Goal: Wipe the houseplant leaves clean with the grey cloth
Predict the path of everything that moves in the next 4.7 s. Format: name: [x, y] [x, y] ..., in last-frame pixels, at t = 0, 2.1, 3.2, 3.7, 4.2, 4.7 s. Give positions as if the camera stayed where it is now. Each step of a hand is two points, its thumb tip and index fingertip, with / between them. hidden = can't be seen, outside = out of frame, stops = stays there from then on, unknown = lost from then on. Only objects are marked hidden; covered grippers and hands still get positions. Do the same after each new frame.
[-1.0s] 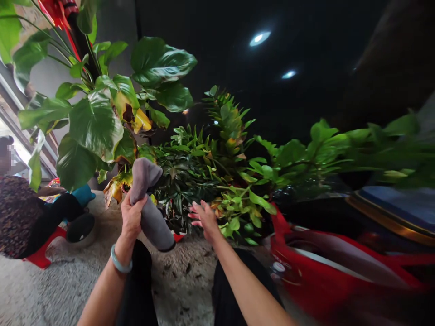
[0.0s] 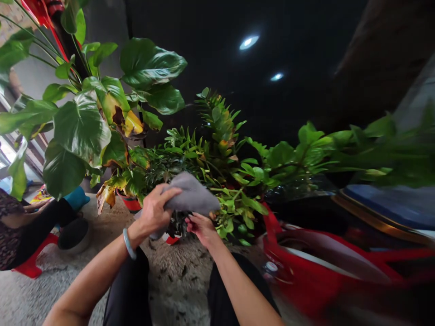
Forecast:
grey cloth: [187, 197] [175, 205] [139, 206] [150, 228] [148, 228] [147, 222]
left hand: [167, 206]/[180, 190] [157, 209]/[169, 193] [134, 207]/[132, 192] [143, 218]/[142, 203] [140, 223]/[141, 208] [143, 218]/[144, 203]

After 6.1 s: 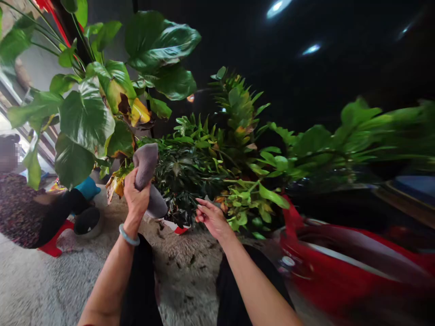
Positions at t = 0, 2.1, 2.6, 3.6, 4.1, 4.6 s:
grey cloth: [148, 177] [196, 196] [188, 215] [154, 214] [153, 198] [146, 183]
left hand: [147, 183]/[140, 170] [179, 200]/[192, 181] [175, 213]/[188, 197] [146, 217]/[150, 201] [150, 200]/[149, 186] [145, 188]/[141, 174]

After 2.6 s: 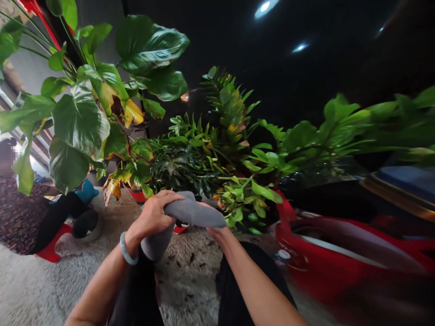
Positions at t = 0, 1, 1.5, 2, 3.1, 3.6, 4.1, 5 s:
grey cloth: [184, 214] [151, 215] [150, 199] [142, 184] [167, 167] [199, 188] [191, 208] [186, 197]
left hand: [171, 213]/[183, 196] [144, 218]/[147, 202] [147, 201]/[146, 187] [141, 188]/[136, 175] [163, 182]/[163, 165] [186, 198]/[195, 177] [175, 214]/[186, 195] [175, 207]/[186, 190]

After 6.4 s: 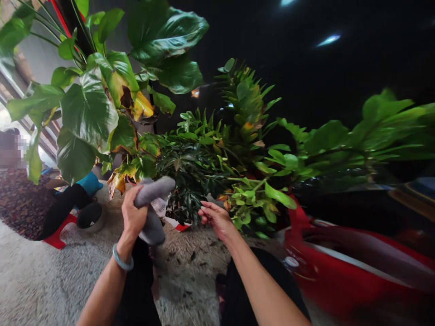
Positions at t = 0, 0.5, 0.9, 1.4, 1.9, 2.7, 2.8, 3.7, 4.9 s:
grey cloth: [152, 203] [162, 220] [159, 205] [152, 183] [176, 162] [205, 209] [204, 219] [184, 190] [155, 197]
left hand: [143, 203]/[143, 188] [152, 217]/[153, 200] [155, 208]/[155, 193] [149, 191]/[147, 178] [169, 175]/[169, 158] [192, 213]/[208, 199] [187, 220]/[206, 207] [174, 193]/[183, 182] [152, 198]/[152, 185]
right hand: [200, 208]/[201, 204] [200, 209]/[201, 205] [200, 208]/[201, 204] [203, 207]/[203, 203] [202, 207]/[202, 202] [202, 209]/[205, 211] [204, 208]/[206, 211] [200, 210]/[201, 206] [199, 210]/[198, 205]

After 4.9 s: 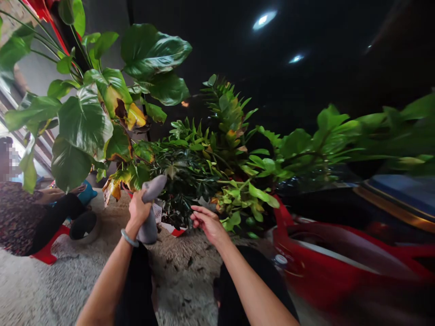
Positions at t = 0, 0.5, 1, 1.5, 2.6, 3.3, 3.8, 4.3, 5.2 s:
grey cloth: [151, 202] [152, 182] [146, 175] [163, 198] [164, 215] [196, 194] [188, 218] [194, 219] [149, 174]
left hand: [148, 204]/[147, 191] [151, 187]/[147, 175] [143, 182]/[140, 169] [154, 206]/[152, 191] [156, 218]/[153, 204] [181, 203]/[191, 185] [175, 223]/[186, 208] [185, 224]/[197, 210] [146, 182]/[144, 169]

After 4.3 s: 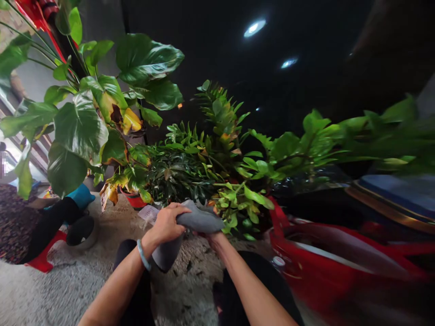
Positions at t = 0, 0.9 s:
grey cloth: [190, 222] [146, 178]
left hand: [181, 227]/[193, 213] [142, 185]/[141, 173]

